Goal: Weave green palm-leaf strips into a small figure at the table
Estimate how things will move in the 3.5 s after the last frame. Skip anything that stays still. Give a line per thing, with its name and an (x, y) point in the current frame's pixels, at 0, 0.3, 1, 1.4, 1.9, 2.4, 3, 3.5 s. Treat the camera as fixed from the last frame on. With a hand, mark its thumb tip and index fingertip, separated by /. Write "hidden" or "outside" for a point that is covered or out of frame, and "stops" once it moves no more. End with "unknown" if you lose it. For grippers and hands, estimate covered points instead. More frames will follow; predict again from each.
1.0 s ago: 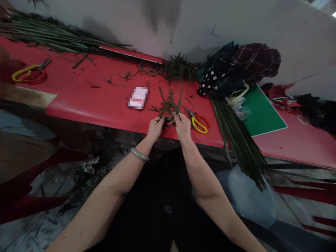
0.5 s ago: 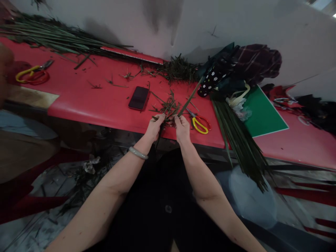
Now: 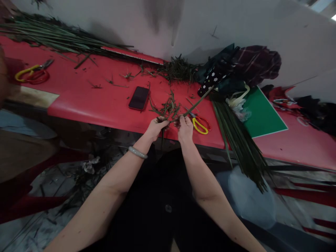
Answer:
partly woven green palm-leaf figure: (174, 120) (175, 120) (178, 121) (186, 113) (191, 112) stops
left hand: (170, 122)/(165, 122) (170, 122)/(166, 122) (173, 123)/(168, 124) (175, 120)/(173, 113) (145, 97)/(138, 85) (150, 98)/(145, 86) (157, 96)/(153, 85) (189, 111)/(187, 112)
right hand: (181, 115)/(179, 117) (182, 115)/(181, 117) (184, 116)/(183, 119) (197, 110)/(195, 113) (197, 109)/(195, 110) (197, 109)/(195, 109) (196, 108)/(194, 109) (198, 108)/(197, 109)

